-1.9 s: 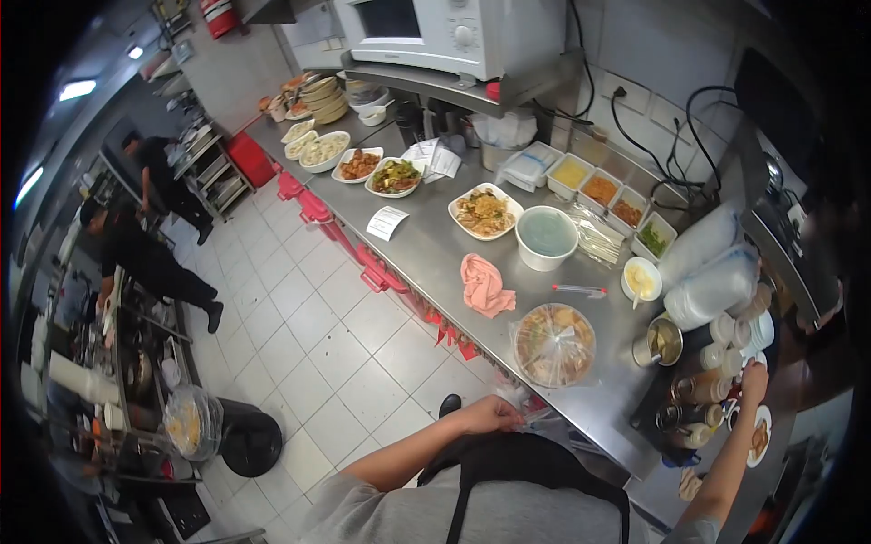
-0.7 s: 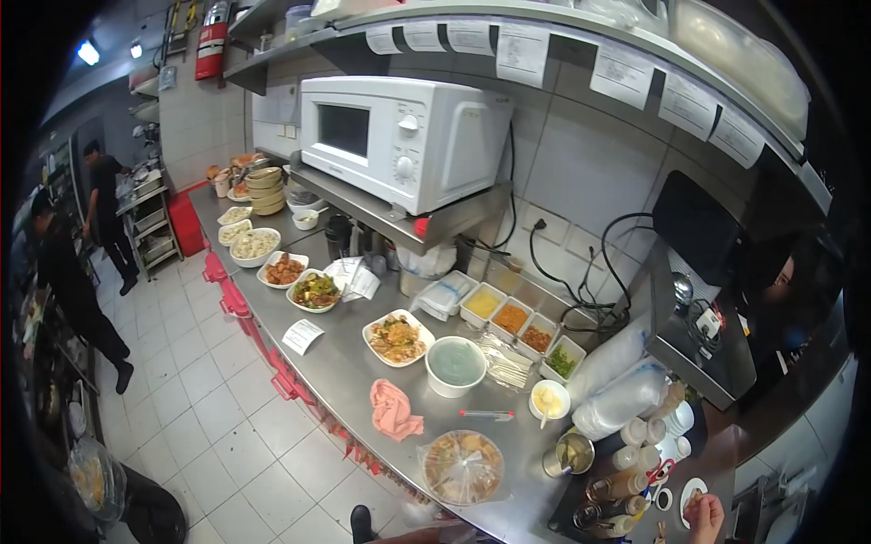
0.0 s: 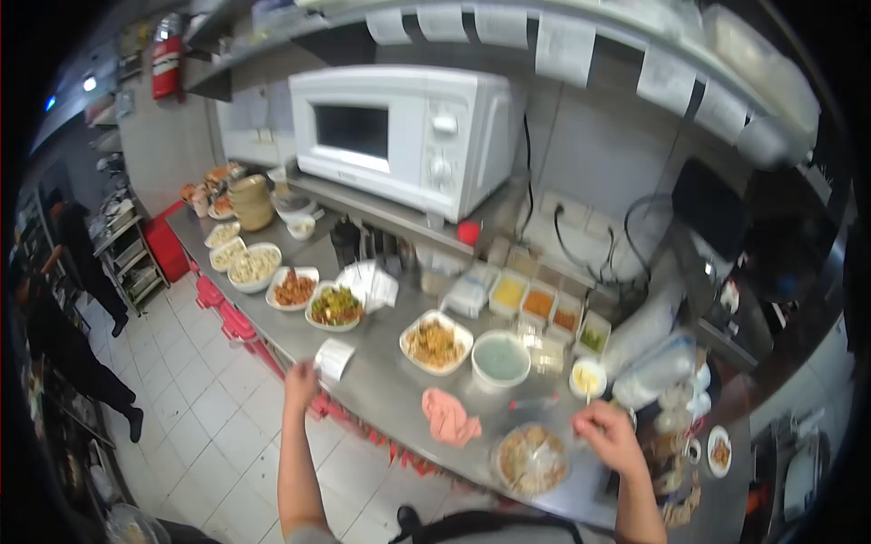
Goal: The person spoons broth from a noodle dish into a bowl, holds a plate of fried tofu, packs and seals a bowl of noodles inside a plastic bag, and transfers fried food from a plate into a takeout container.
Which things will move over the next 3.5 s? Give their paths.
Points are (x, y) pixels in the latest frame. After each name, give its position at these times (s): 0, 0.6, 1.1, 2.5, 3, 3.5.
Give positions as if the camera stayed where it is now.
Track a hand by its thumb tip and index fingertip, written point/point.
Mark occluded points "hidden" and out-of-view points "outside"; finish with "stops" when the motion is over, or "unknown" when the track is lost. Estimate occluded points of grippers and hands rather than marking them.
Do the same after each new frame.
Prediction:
white takeout bowl with translucent lid: (501, 362) (501, 362) (501, 363) (595, 474) stops
left hand: (315, 370)/(314, 363) (347, 364)/(349, 356) (450, 458)/(456, 449) (600, 519)/(601, 515) (671, 500)/(665, 504) (669, 516)/(664, 518)
right hand: (579, 425)/(578, 424) (550, 426)/(544, 420) (522, 374)/(521, 357) (677, 484)/(668, 486) outside outside

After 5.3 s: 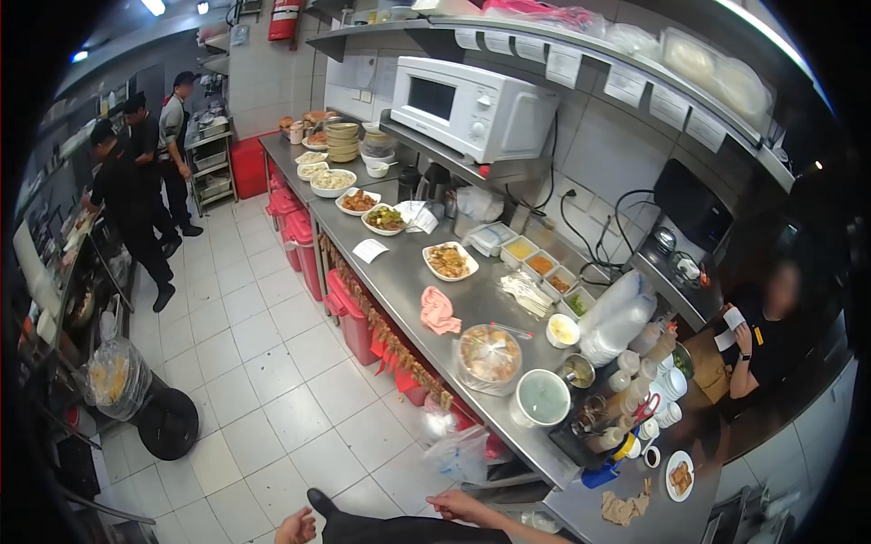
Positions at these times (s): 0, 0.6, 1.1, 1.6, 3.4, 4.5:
open white paper takeout container: hidden hidden hidden (39, 310) hidden (264, 217)

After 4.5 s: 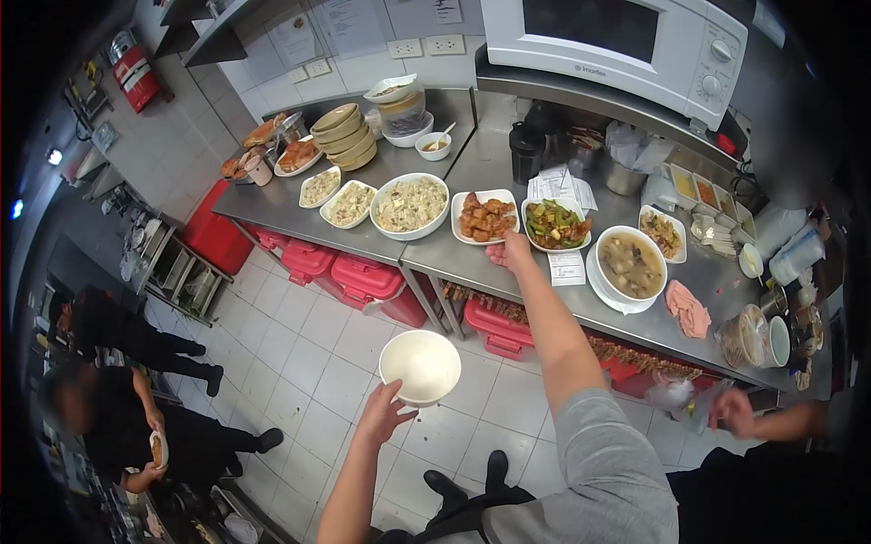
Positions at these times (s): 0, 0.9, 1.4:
open white paper takeout container: (419, 367) (453, 299) (495, 242)
white square plate for fried food: (486, 218) (467, 249) (508, 169)
fried food pieces: (486, 218) (456, 284) (501, 223)
left hand: (398, 381)/(402, 376) (444, 304)/(441, 299) (481, 244)/(486, 242)
right hand: (503, 229)/(491, 238) (499, 274)/(500, 274) (548, 203)/(555, 188)

